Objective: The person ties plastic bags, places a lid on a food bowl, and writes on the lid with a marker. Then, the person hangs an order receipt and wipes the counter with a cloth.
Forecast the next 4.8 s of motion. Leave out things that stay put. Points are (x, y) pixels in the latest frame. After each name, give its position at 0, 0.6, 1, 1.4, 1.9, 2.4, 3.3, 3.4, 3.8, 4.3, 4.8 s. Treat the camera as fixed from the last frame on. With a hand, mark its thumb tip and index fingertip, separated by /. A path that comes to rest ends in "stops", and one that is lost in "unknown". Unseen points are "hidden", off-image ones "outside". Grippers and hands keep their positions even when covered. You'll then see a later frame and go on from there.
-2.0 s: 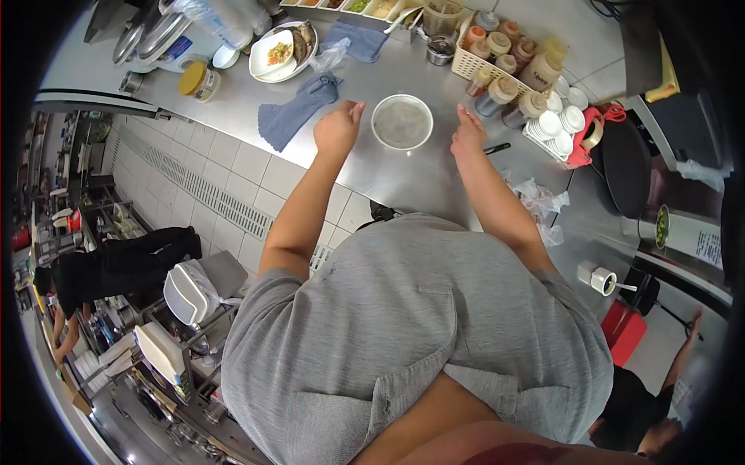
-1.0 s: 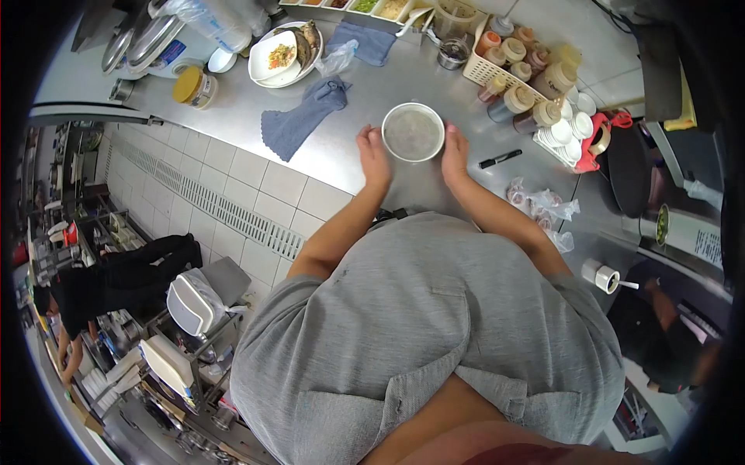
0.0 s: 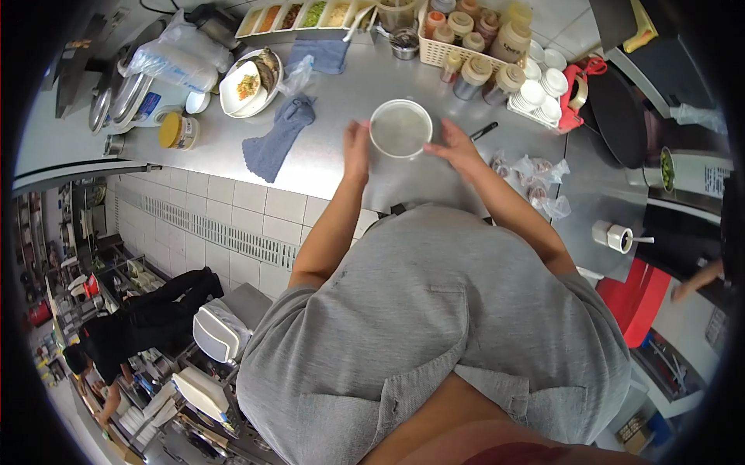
black marker: (481, 133) (472, 136) (429, 139) (382, 124) (326, 104) (360, 111) (360, 111) (361, 112) (361, 111) (362, 115) (375, 114)
left hand: (365, 124)/(353, 123) (435, 145)/(426, 116) (436, 135)/(443, 133) (394, 109)/(398, 122) (337, 88)/(337, 93) (377, 98)/(369, 107) (377, 109)/(372, 113) (375, 110)/(371, 114) (376, 101)/(371, 104) (378, 104)/(369, 115) (393, 112)/(382, 119)
right hand: (426, 144)/(431, 124) (462, 145)/(456, 132) (456, 135)/(460, 127) (413, 139)/(428, 142) (436, 162)/(446, 156) (436, 173)/(445, 169) (435, 176)/(445, 172) (435, 176)/(445, 173) (435, 178)/(444, 175) stops

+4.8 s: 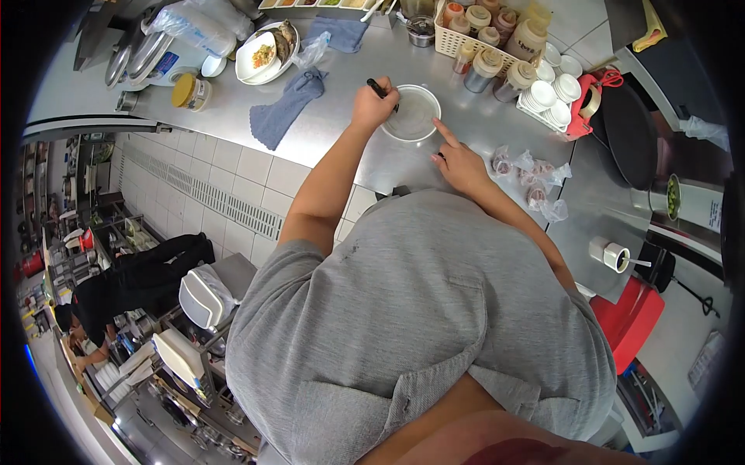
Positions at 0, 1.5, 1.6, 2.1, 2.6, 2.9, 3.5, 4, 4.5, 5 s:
black marker: (382, 93) (392, 95) (388, 93) (396, 95) (400, 95) (403, 94) (409, 96) (414, 96) (418, 97) (421, 97)
left hand: (399, 92)/(387, 97) (404, 94)/(394, 99) (405, 93)/(394, 98) (409, 95)/(399, 98) (415, 97)/(402, 99) (419, 96)/(407, 99) (421, 97)/(410, 99) (428, 101)/(417, 101) (432, 102)/(421, 101) (434, 103)/(423, 104)

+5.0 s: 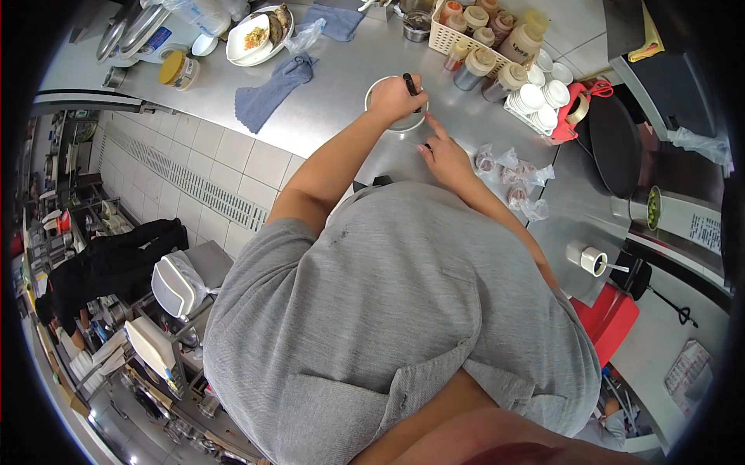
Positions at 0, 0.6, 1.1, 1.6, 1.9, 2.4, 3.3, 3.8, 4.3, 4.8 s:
white takeout bowl with clear lid: (398, 106) (398, 106) (398, 106) (398, 106) (398, 106) (399, 105) (401, 103) (565, 184) (571, 230) (569, 221)
black marker: (411, 88) (419, 87) (432, 136) (427, 55) (494, 87) hidden hidden hidden hidden hidden
left hand: (423, 95)/(412, 95) (437, 79)/(425, 94) (453, 125)/(442, 130) (450, 59)/(439, 58) (498, 91)/(502, 88) (568, 96)/(567, 76) (379, 120)/(377, 98) (550, 182)/(562, 162) (568, 244)/(566, 217) (534, 245)/(545, 238)
right hand: (421, 150)/(432, 153) (435, 130)/(433, 120) (435, 141)/(442, 129) (436, 143)/(445, 128) (432, 168)/(436, 166) (513, 226)/(513, 220) (544, 219)/(540, 218) (535, 257)/(537, 254) (581, 266)/(581, 266) (595, 259)/(591, 250)

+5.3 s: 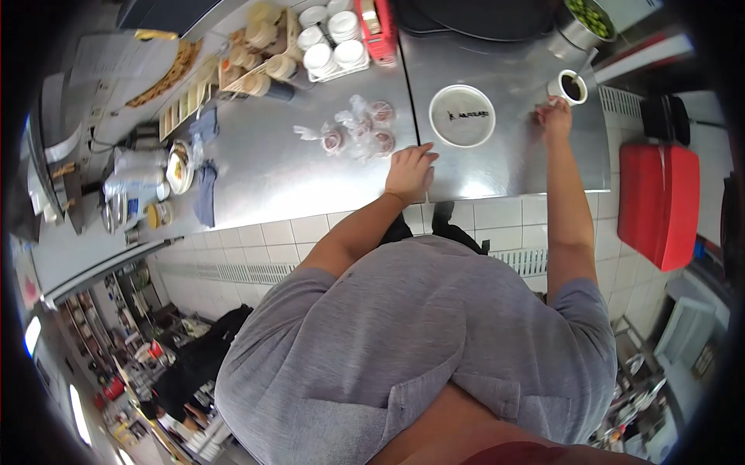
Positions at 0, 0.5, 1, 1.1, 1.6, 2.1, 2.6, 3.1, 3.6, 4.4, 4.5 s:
white mug with spoon: (567, 87) (565, 70) stops
white order receipt: (61, 148) (61, 148) (61, 148) (61, 148) (70, 148) (305, 179) (305, 180) (308, 180) (309, 182) (65, 117) (61, 115)
left hand: (429, 171)/(435, 156) (432, 170)/(436, 157) (423, 183)/(431, 170) (387, 164)/(392, 151) (86, 146)/(81, 148) (309, 191)/(292, 182) (313, 217)/(314, 199) (301, 215)/(301, 197) (300, 172)/(297, 161) (58, 131)/(59, 142) (51, 128)/(50, 140)
right hand: (559, 97)/(548, 95) (563, 85)/(553, 85) (558, 137)/(572, 138) (568, 146)/(583, 147) (416, 81)/(428, 51) (334, 208)/(310, 193) (344, 204)/(319, 204) (343, 204)/(318, 205) (345, 201)/(317, 204) (374, 215)/(369, 192) (382, 214)/(378, 191)

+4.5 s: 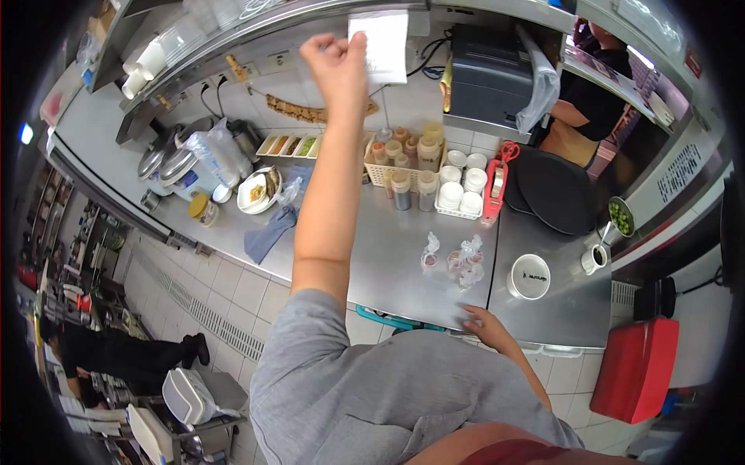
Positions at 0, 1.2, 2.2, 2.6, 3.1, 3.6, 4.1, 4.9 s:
white order receipt: (380, 46) (439, 39) stops
blue-gray wiping cloth: (269, 235) (269, 235) (269, 235) (269, 231) (368, 247) (473, 147) (393, 98) (400, 84)
left hand: (362, 37)/(329, 37) (347, 110)/(352, 108) (325, 177)/(318, 176) (274, 238)/(270, 233) (364, 248)/(365, 240) (341, 249)/(338, 244) (359, 257)/(358, 256) (354, 260)/(352, 258)
right hand: (463, 326)/(464, 309) (475, 316)/(479, 303) (479, 320)/(483, 310) (466, 315)/(465, 315) (383, 243)/(375, 240) (481, 140)/(489, 130) (410, 109)/(394, 103) (430, 95)/(414, 90)

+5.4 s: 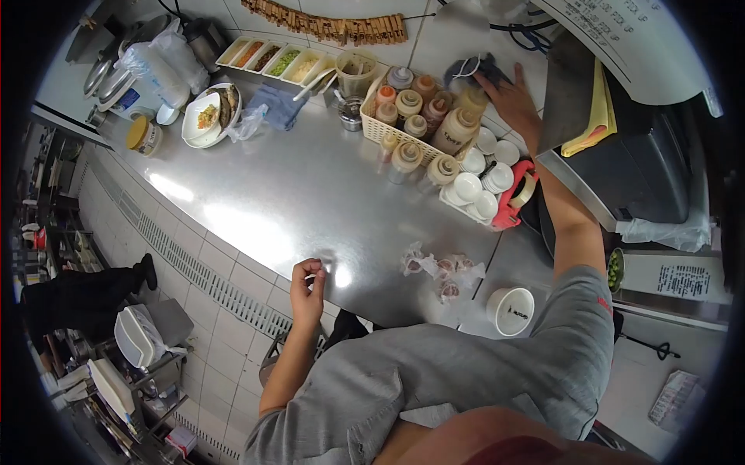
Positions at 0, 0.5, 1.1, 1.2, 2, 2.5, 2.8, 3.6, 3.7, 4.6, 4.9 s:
blue-gray wiping cloth: (474, 72) (485, 97) (498, 98) (495, 100) (509, 81) (517, 68) (515, 91) (518, 63) (524, 77) (519, 58) (518, 56)
left hand: (324, 271)/(320, 266) (334, 261)/(323, 249) (340, 252)/(336, 244) (338, 255)/(334, 247) (317, 271)/(316, 266) (336, 249)/(336, 245) (337, 247)/(337, 243) (331, 244)/(331, 240) (333, 244)/(333, 240) (333, 245)/(333, 241) (327, 247)/(327, 243)
right hand: (500, 95)/(477, 75) (499, 123)/(488, 98) (510, 120)/(496, 103) (513, 126)/(500, 113) (549, 119)/(542, 97) (534, 105)/(524, 77) (520, 117)/(511, 97) (534, 93)/(524, 65) (542, 104)/(537, 75) (533, 93)/(532, 62) (540, 93)/(538, 61)

